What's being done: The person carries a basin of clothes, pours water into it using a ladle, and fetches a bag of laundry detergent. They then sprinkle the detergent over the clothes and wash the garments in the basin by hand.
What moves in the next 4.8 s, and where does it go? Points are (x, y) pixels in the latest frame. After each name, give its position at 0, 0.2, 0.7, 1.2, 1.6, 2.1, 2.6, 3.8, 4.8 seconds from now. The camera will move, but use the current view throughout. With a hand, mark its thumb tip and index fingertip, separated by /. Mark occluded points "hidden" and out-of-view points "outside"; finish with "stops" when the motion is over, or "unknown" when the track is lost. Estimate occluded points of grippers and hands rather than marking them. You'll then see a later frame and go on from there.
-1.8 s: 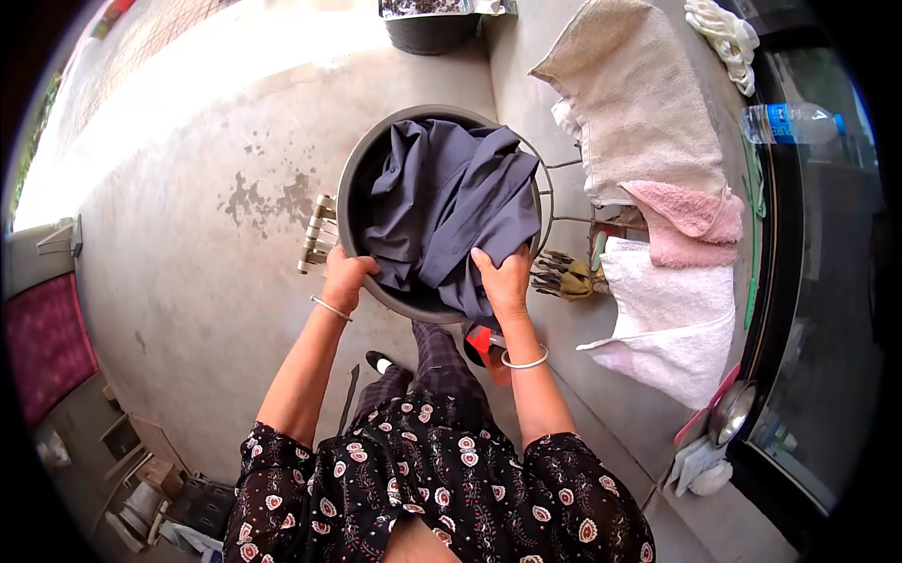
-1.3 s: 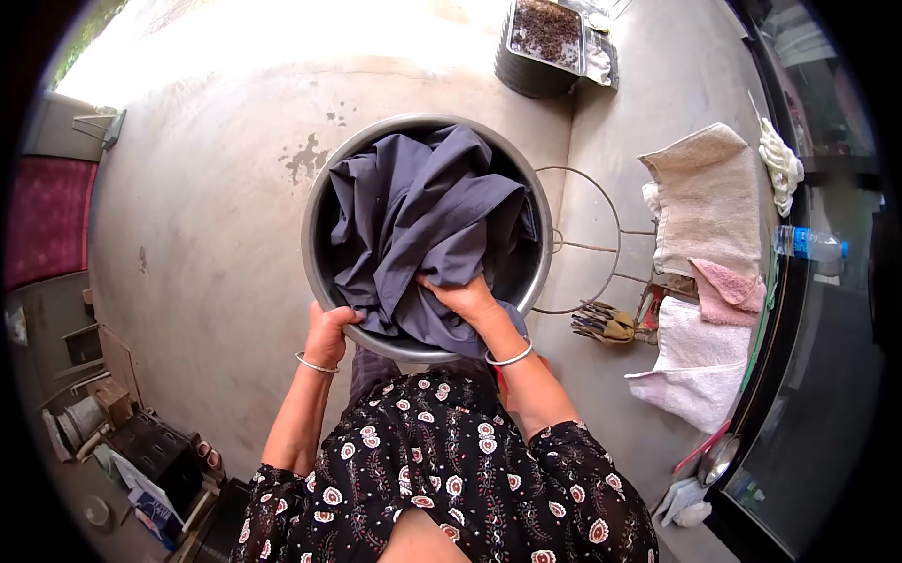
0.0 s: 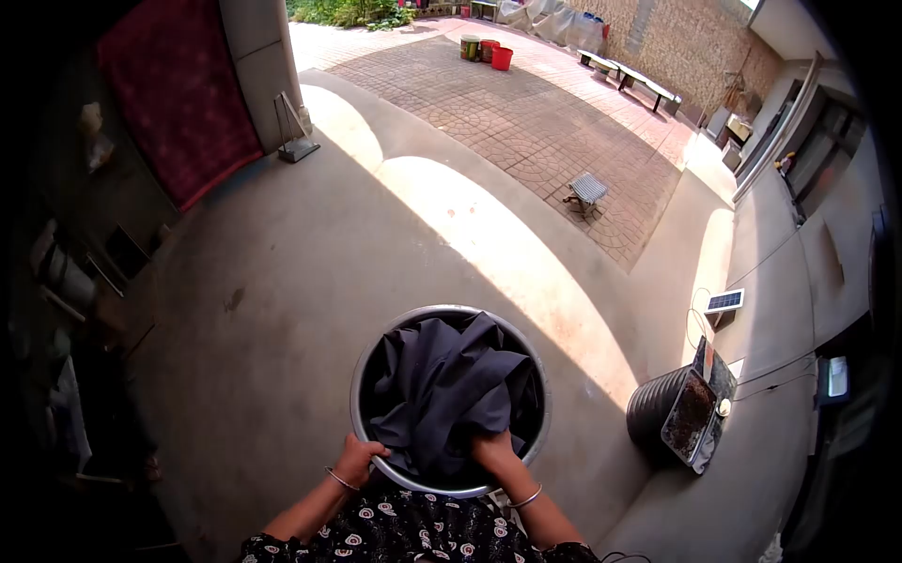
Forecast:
round metal wash basin: (451, 401) (443, 323) (461, 203) (477, 145) (481, 107) (481, 84) (470, 64) (474, 41) (480, 45)
dark gray-purple garment: (451, 394) (443, 318) (460, 201) (476, 143) (480, 106) (481, 83) (470, 63) (474, 41) (480, 44)
left hand: (385, 448)/(382, 444) (381, 367)/(379, 361) (412, 231)/(413, 227) (442, 160)/(441, 158) (451, 121)/(451, 121) (463, 88)/(461, 88) (453, 66)/(452, 65) (462, 42)/(460, 41) (470, 43)/(469, 44)
right hand: (468, 430)/(463, 410) (473, 373)/(470, 365) (481, 251)/(488, 252) (497, 165)/(501, 170) (530, 115)/(528, 116) (521, 23)/(508, 28) outside (496, 25)/(496, 26) (504, 37)/(503, 38)

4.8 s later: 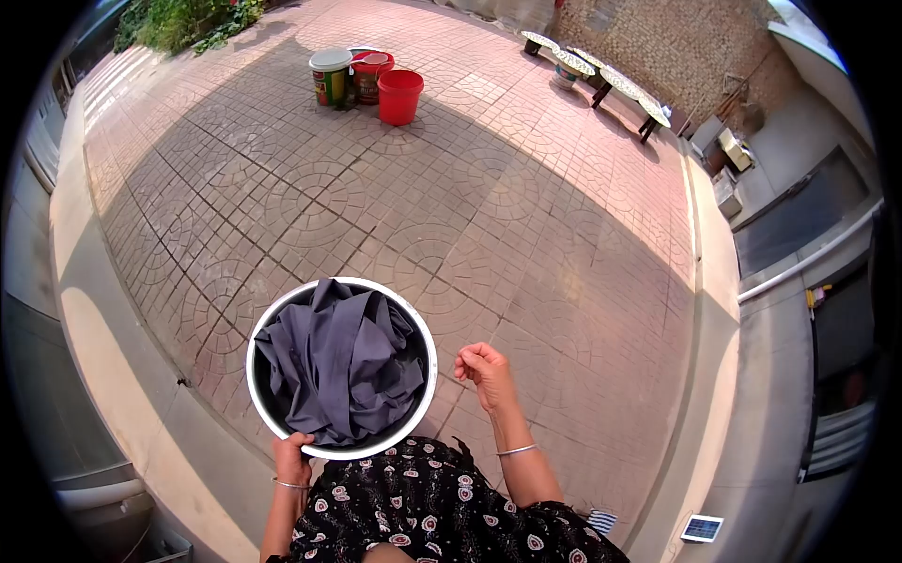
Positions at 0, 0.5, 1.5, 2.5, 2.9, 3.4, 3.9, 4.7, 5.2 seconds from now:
round metal wash basin: (342, 369) (327, 200) (319, 70) (320, 37) (321, 38) (325, 40) (322, 55) stops
dark gray-purple garment: (340, 362) (326, 196) (318, 69) (319, 36) (321, 37) (324, 39) (322, 54) stops
left hand: (307, 437)/(298, 428) (289, 246)/(284, 242) (296, 81)/(294, 82) (303, 42)/(301, 42) (305, 39)/(303, 41) (310, 39)/(308, 39) (308, 52)/(306, 55) stops
right hand: (467, 348)/(463, 352) (443, 204)/(440, 209) (391, 64)/(388, 69) unknown

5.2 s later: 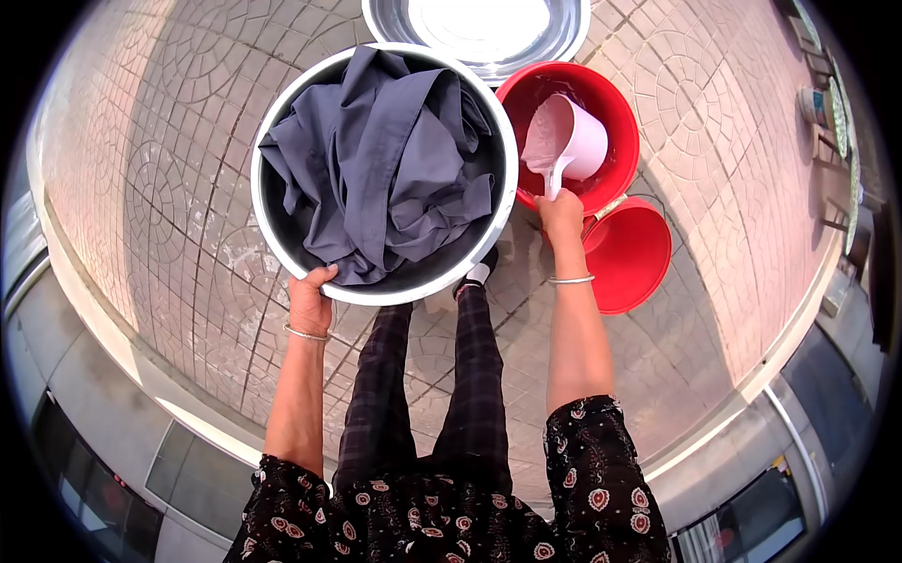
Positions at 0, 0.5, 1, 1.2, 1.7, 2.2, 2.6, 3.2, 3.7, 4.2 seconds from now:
dark gray-purple garment: (378, 163) (377, 157) (374, 162) (370, 162) (364, 162) (355, 148) (364, 154) stops
pink plastic ladle: (564, 141) (575, 155) (582, 230) (545, 239) (528, 230) (450, 230) (612, 155) (548, 132) (593, 175) (543, 210)
right hand: (539, 195)/(553, 195) (573, 236)/(574, 238) (577, 375)/(582, 369) (553, 388)/(564, 388) (523, 390)/(541, 384) (516, 373)/(518, 362) (578, 284)/(599, 282) (535, 193)/(545, 195) (600, 286)/(598, 281) (546, 373)/(562, 359)

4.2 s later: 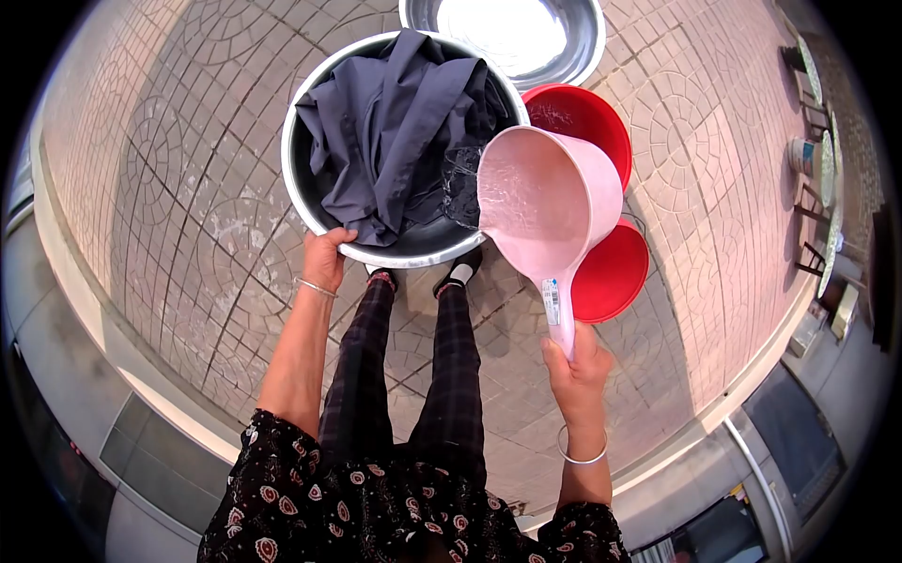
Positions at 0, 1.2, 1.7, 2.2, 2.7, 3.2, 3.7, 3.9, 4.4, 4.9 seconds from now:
round metal wash basin: (406, 151) (407, 149) (405, 147) (418, 247) (534, 365) (598, 487) (573, 531) (558, 544) (539, 555) (528, 560)
dark gray-purple garment: (396, 135) (392, 131) (399, 128) (421, 221) (556, 324) (626, 473) (588, 527) (571, 541) (541, 555) (527, 561)
pink plastic ladle: (550, 205) (559, 168) (570, 142) (570, 142) (570, 142) (570, 142) (570, 142) (570, 142) (570, 142) hidden
left hand: (351, 230)/(343, 215) (352, 234)/(343, 210) (351, 239)/(339, 214) (326, 335)/(319, 296) (356, 439)/(343, 394) (473, 558)/(497, 529) (539, 557)/(553, 547) (542, 552)/(552, 545) (559, 553)/(563, 548) (560, 555)/(560, 552)
right hand: (548, 341)/(564, 329) (546, 199)/(582, 189) (511, 82)/(509, 97) (572, 227)/(559, 250) (677, 365)/(659, 376) (634, 486)/(623, 482) (560, 536)/(554, 534) (541, 552)/(538, 547) (501, 562)/(500, 561) outside

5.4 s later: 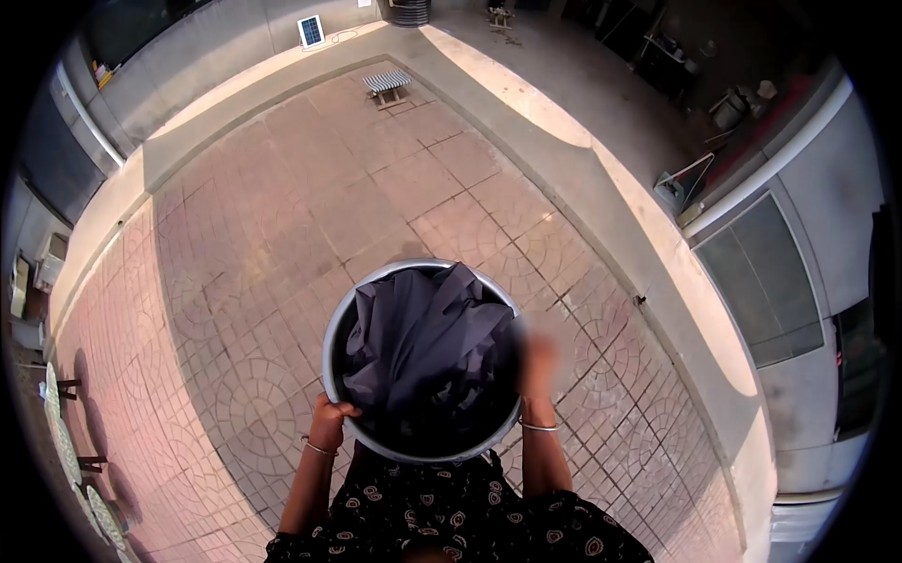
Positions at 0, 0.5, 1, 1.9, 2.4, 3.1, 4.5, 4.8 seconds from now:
round metal wash basin: (424, 362) (435, 226) (454, 140) (471, 66) (484, 42) (492, 19) outside outside
dark gray-purple garment: (427, 345) (438, 214) (458, 132) (472, 62) (484, 39) (493, 18) outside outside
left hand: (355, 413)/(354, 395) (362, 236)/(368, 231) (397, 145)/(400, 142) (432, 61)/(435, 63) (453, 35)/(455, 36) (466, 14)/(468, 16) outside outside
right hand: (526, 345)/(528, 339) (527, 253)/(533, 243) (528, 163)/(531, 159) (526, 77)/(523, 79) (530, 53)/(528, 54) (529, 26)/(527, 27) outside outside

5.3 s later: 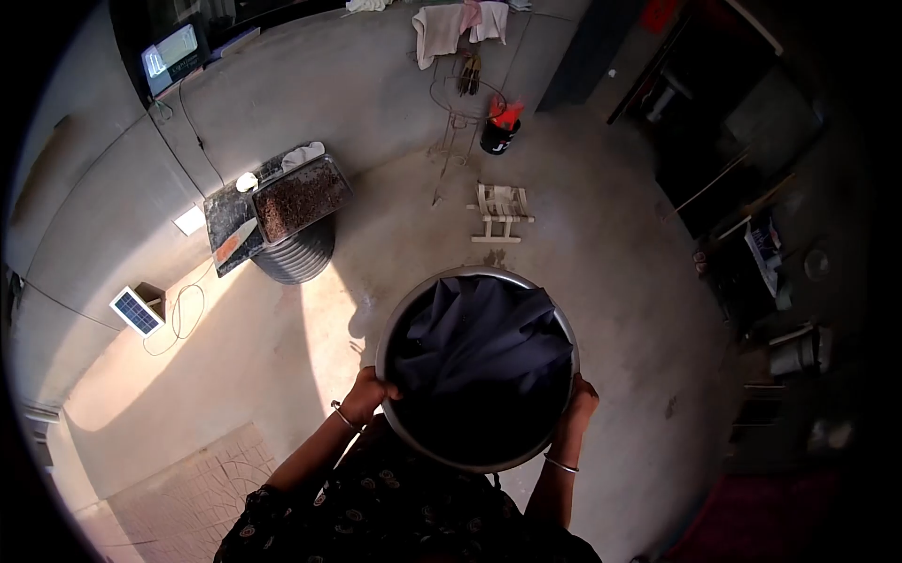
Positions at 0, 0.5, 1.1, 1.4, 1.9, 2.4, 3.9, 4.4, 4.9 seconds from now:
round metal wash basin: (478, 370) (479, 243) (473, 142) (473, 112) (472, 93) (465, 99) (464, 111) stops
dark gray-purple garment: (481, 345) (478, 212) (471, 119) (473, 92) (474, 77) (467, 86) (468, 90) (464, 105) (466, 104)
left hand: (399, 394)/(402, 384) (413, 239)/(418, 234) (425, 130)/(425, 131) (428, 100)/(429, 103) (441, 82)/(441, 86) (434, 91)/(432, 95) (460, 88)/(456, 91) (458, 102)/(456, 98) (463, 88)/(459, 92)
right hand: (576, 376)/(571, 384) (562, 257)/(564, 253) (539, 142)/(537, 145) (533, 108)/(529, 113) (520, 87)/(519, 91) (508, 91)/(506, 95) (477, 89)/(480, 91) (469, 107)/(477, 99) (475, 103)/(480, 105)

